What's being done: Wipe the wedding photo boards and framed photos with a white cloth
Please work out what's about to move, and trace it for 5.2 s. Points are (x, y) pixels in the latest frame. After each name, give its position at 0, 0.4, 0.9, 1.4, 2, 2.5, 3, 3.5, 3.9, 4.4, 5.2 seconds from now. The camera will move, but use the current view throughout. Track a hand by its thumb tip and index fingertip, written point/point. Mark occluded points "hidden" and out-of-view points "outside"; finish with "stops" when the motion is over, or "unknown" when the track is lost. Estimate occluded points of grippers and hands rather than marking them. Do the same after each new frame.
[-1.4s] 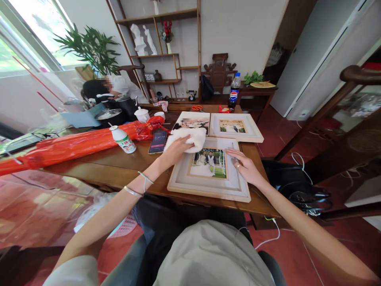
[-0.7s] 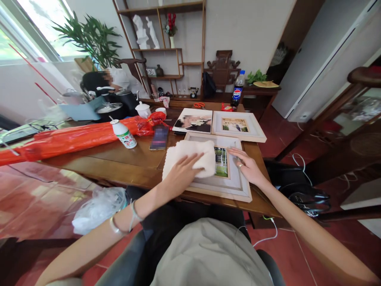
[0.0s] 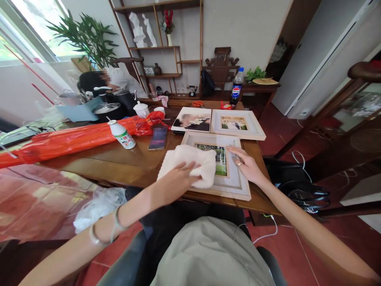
white cloth: (188, 166) (187, 160) (191, 153) (194, 157) (203, 164) (203, 153) (216, 139) (215, 176) (197, 156) (218, 195) (185, 163)
left hand: (190, 183)/(199, 181) (191, 176)/(198, 171) (197, 163)/(204, 161) (199, 173)/(207, 167) (214, 179)/(214, 176) (207, 167)/(215, 159) (218, 149)/(224, 150) (224, 194)/(231, 186) (212, 170)/(216, 162) (230, 214)/(236, 209) (183, 174)/(195, 178)

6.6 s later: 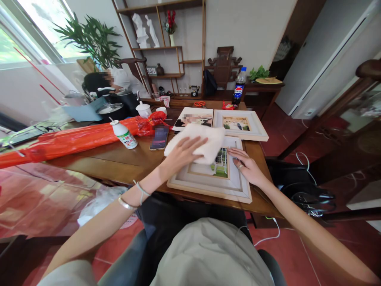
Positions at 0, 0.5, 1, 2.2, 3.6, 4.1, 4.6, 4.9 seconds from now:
white cloth: (195, 144) (195, 161) (193, 159) (195, 148) (186, 164) (183, 148) (189, 163) (183, 172)
left hand: (194, 156)/(200, 156) (197, 171)/(206, 171) (193, 171)/(198, 173) (199, 156)/(200, 157) (180, 171)/(185, 174) (187, 158)/(189, 159) (191, 174)/(201, 171) (185, 184)/(189, 185)

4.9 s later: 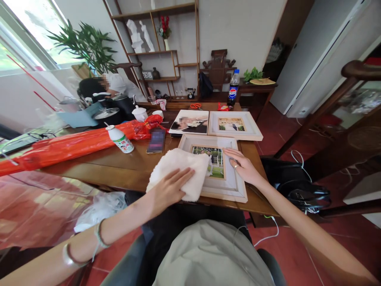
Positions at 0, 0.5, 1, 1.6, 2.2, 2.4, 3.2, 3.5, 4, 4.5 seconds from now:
white cloth: (179, 174) (194, 140) (198, 171) (213, 141) (220, 141) (206, 147) (195, 149) (204, 149) (182, 163) (185, 144)
left hand: (182, 186)/(186, 187) (196, 151)/(202, 151) (206, 187)/(205, 186) (214, 150)/(221, 152) (218, 148)/(226, 152) (214, 155)/(219, 156) (200, 158)/(210, 157) (206, 161)/(213, 162) (184, 177)/(196, 176) (186, 154)/(195, 154)

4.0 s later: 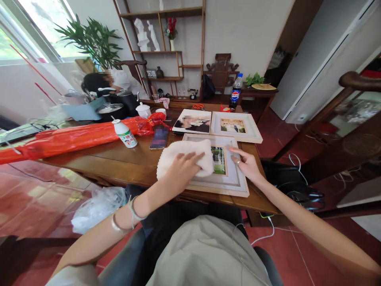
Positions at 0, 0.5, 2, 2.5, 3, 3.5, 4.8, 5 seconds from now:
white cloth: (186, 160) (188, 142) (181, 175) (182, 142) (178, 174) (181, 141) (189, 141) (181, 159)
left hand: (187, 173)/(198, 172) (189, 151)/(197, 152) (183, 193)/(189, 193) (191, 148)/(195, 150) (177, 185)/(194, 174) (177, 152)/(185, 152) (189, 149)/(198, 150) (185, 171)/(194, 172)

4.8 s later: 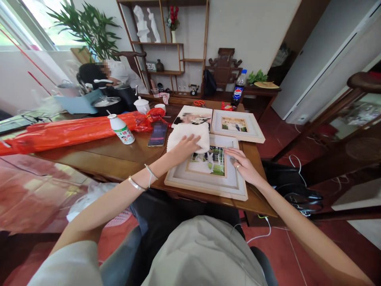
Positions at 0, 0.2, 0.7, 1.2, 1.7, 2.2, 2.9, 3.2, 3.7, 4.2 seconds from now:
white cloth: (189, 139) (180, 158) (188, 162) (198, 154) (201, 157) (222, 141) (217, 143) (226, 143) (211, 170) (208, 166)
left hand: (188, 148)/(198, 149) (183, 170)/(193, 172) (192, 174)/(198, 175) (203, 166)/(205, 167) (207, 170)/(210, 170) (221, 149)/(228, 154) (214, 149)/(225, 152) (226, 149)/(233, 153) (214, 184)/(222, 183) (212, 180)/(218, 176)

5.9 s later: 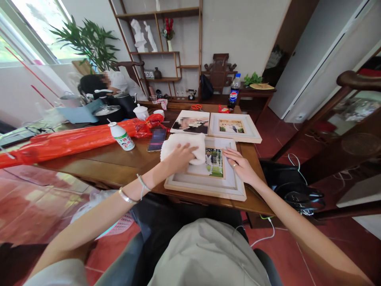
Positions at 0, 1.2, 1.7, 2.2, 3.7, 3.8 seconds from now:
white cloth: (184, 150) (185, 187) (190, 142) (184, 178) (194, 155) (201, 142)
left hand: (184, 160)/(192, 160) (183, 201)/(194, 202) (190, 153)/(197, 152) (190, 194)/(190, 196) (202, 167)/(206, 163) (211, 153)/(213, 150)

